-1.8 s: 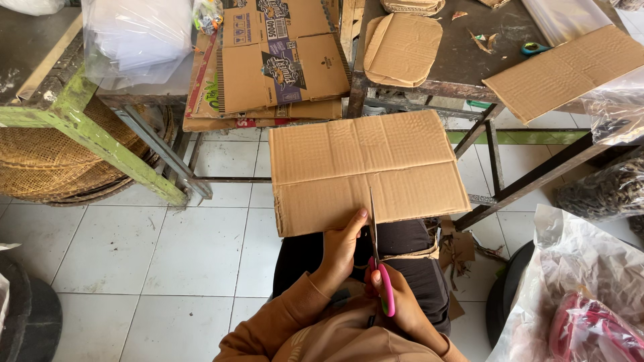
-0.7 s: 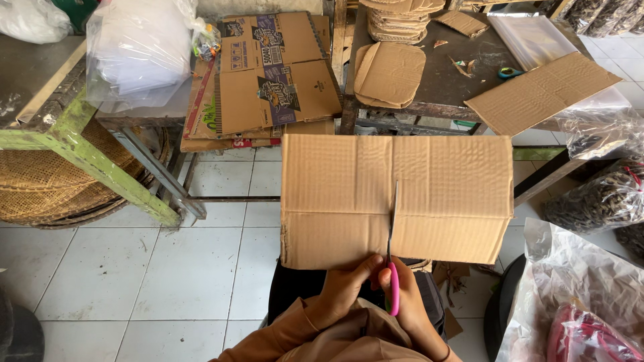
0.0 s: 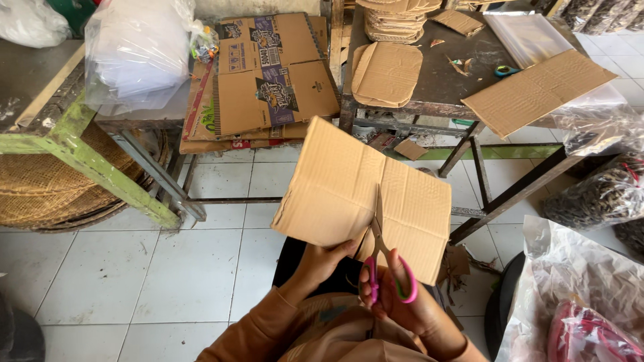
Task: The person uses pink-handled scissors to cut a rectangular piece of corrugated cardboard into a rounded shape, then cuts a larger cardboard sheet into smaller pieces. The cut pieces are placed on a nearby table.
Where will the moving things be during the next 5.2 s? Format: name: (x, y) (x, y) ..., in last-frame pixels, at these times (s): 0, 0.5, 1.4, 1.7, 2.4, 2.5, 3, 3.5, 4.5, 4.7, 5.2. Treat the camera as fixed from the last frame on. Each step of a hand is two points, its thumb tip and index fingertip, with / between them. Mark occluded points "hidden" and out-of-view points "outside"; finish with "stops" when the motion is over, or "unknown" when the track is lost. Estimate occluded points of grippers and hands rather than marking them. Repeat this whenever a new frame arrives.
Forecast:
pink-handled scissors: (380, 246) (366, 240) (361, 247) (359, 247) (343, 249) (333, 259) (439, 244) (534, 165) (437, 233) (431, 236) (421, 248)
creased brown cardboard sheet: (347, 196) (338, 206) (317, 216) (306, 217) (234, 193) (224, 155) (268, 177) (296, 169) (370, 204) (357, 199) (367, 210)
rectangular brown cardboard piece: hidden hidden hidden (370, 220) (370, 220) (370, 220) (352, 237) (466, 131) (491, 83) stops
left hand: (354, 244)/(351, 242) (345, 252)/(345, 254) (343, 266)/(352, 268) (339, 270)/(345, 268) (290, 232)/(291, 241) (279, 204)/(278, 205) (299, 210)/(300, 202) (330, 219)/(332, 226) (374, 261)/(385, 260) (368, 259)/(379, 261) (374, 267)/(385, 270)
right hand: (400, 249)/(365, 280) (379, 242)/(357, 267) (362, 234)/(354, 260) (361, 232)/(350, 257) (357, 249)/(345, 275) (346, 257)/(340, 282) (400, 262)/(414, 252) (503, 162)/(504, 167) (436, 264)/(410, 246) (424, 268)/(402, 250) (417, 268)/(400, 254)

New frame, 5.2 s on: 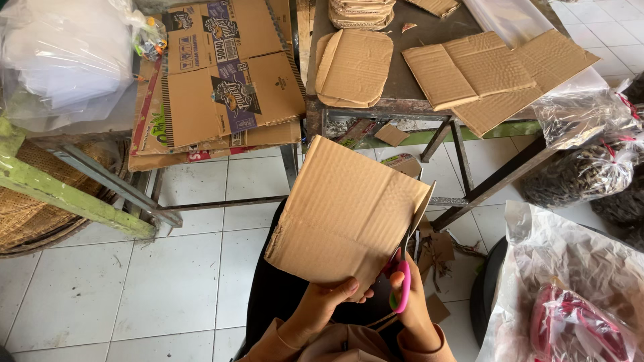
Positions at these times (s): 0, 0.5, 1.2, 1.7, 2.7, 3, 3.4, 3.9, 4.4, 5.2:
pink-handled scissors: (404, 253) (407, 251) (402, 250) (400, 267) (406, 272) (415, 277) (408, 278) (422, 268) (425, 262) (394, 273)
creased brown cardboard sheet: (345, 216) (346, 215) (325, 180) (332, 188) (344, 210) (353, 224) (344, 225) (344, 221) (371, 165) (351, 169)
left hand: (355, 281)/(367, 280) (351, 281)/(356, 274) (342, 264)/(332, 224) (386, 236)/(390, 241) (386, 267)/(388, 264) (385, 283)/(385, 275) (372, 289)/(373, 280) (357, 289)/(356, 274) (326, 223)/(332, 207) (382, 244)/(386, 252)
right hand: (401, 278)/(383, 258) (404, 270)/(389, 258) (392, 278)/(383, 267) (399, 294)/(381, 274) (398, 289)/(387, 281) (408, 297)/(393, 257) (401, 297)/(388, 271) (419, 299)/(396, 279) (411, 284)/(403, 280) (387, 304)/(376, 278)

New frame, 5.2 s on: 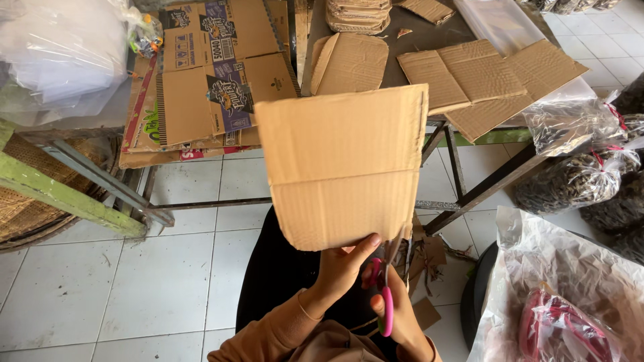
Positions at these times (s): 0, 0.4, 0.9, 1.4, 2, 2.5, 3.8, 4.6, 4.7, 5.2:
pink-handled scissors: (385, 271) (387, 272) (390, 271) (403, 269) (412, 274) (419, 273) (421, 257) (421, 262) (428, 254) (434, 257)
creased brown cardboard sheet: (344, 167) (348, 168) (349, 174) (369, 193) (380, 208) (381, 224) (354, 179) (347, 197) (340, 196) (363, 212)
left hand: (373, 242)/(377, 251) (373, 244)/(374, 251) (374, 251)/(378, 257) (380, 264)/(383, 263) (383, 279)/(386, 279) (378, 295)/(381, 288) (289, 237)/(294, 207) (386, 243)/(390, 241) (382, 242)/(387, 240) (384, 264)/(385, 261)
right hand: (378, 302)/(367, 277) (380, 305)/(363, 269) (384, 296)/(371, 281) (395, 292)/(380, 275) (407, 288)/(386, 273) (410, 281)/(396, 269) (413, 280)/(398, 268) (418, 282)/(395, 272) (425, 286)/(397, 266) (432, 279)/(411, 241)

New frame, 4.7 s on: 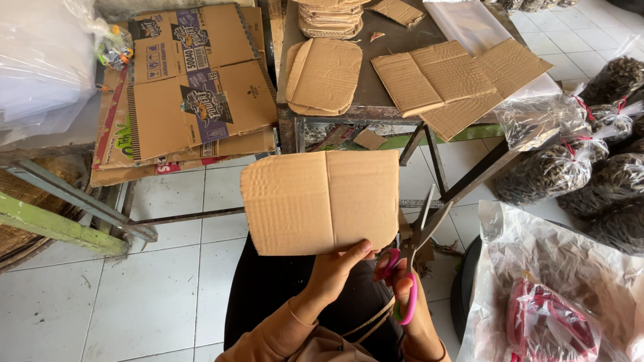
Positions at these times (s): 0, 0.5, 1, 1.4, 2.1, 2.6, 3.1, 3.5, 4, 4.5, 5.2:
pink-handled scissors: (411, 256) (417, 258) (417, 260) (398, 264) (401, 266) (535, 252) (508, 262) (476, 249) (361, 261) (369, 270) (384, 271)
creased brown cardboard sheet: (322, 202) (345, 217) (338, 213) (328, 182) (346, 192) (315, 173) (310, 177) (280, 186) (282, 189) (295, 191) (329, 212)
left hand: (365, 246)/(370, 244) (368, 269)/(369, 266) (349, 271)/(351, 250) (305, 210)/(304, 201) (319, 202)/(304, 194) (283, 192)/(283, 183) (268, 200)/(279, 204) (241, 207)/(253, 208) (243, 211)/(254, 213) (256, 209)/(262, 212) (292, 218)/(289, 221)
right hand: (407, 288)/(381, 269) (414, 281)/(394, 243) (414, 283)/(400, 267) (389, 281)/(381, 275) (395, 284)/(381, 284) (550, 304)/(458, 251) (515, 318)/(423, 261) (478, 293)/(406, 239) (347, 292)/(349, 268) (354, 298)/(367, 295) (377, 293)/(363, 281)

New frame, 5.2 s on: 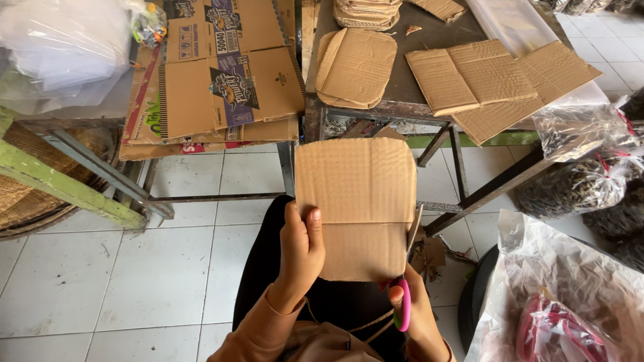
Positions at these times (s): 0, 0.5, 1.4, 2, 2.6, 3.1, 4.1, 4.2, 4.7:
pink-handled scissors: (406, 274) (412, 290) (419, 270) (428, 262) (430, 255) (460, 234) (386, 255) (387, 254) (395, 261)
creased brown cardboard sheet: (355, 209) (366, 230) (373, 233) (376, 246) (356, 240) (364, 237) (325, 188) (325, 189) (331, 194)
left hand: (317, 212)/(313, 215) (325, 218)/(318, 221) (338, 231)/(329, 229) (343, 237)/(331, 235) (334, 220)/(321, 219) (331, 194)/(350, 203) (354, 225)/(359, 230) (355, 227)/(361, 230) (359, 233)/(363, 235)
right hand: (399, 296)/(382, 281) (403, 318)/(393, 261) (415, 287)/(403, 280) (426, 284)/(406, 272) (422, 271)/(415, 273) (422, 246)/(429, 231) (373, 285)/(366, 266) (376, 284)/(368, 266) (386, 281)/(378, 276)

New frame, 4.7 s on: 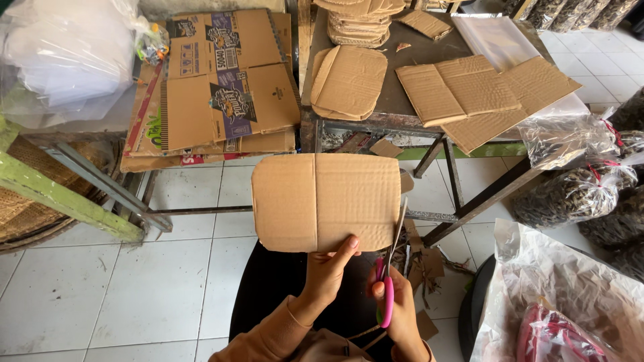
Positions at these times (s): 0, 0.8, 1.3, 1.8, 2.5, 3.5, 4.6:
pink-handled scissors: (387, 266) (405, 270) (410, 266) (420, 263) (453, 263) (444, 276) (462, 246)
creased brown cardboard sheet: (326, 202) (344, 219) (346, 221) (351, 215) (343, 37) (362, 79) (362, 79)
rectangular brown cardboard piece: (458, 89) (458, 89) (458, 89) (458, 89) (458, 89) (468, 83) (384, 206)
left hand: (353, 239)/(357, 241) (361, 261)/(361, 261) (358, 265)/(356, 266) (349, 262)/(348, 251) (321, 51)/(309, 38) (432, 110)/(449, 91) (403, 291)/(394, 255)
right hand: (378, 286)/(371, 283) (398, 283)/(385, 279) (402, 282)/(391, 280) (416, 289)/(399, 275) (453, 274)/(426, 273) (439, 289)/(417, 286) (416, 256)/(421, 245)

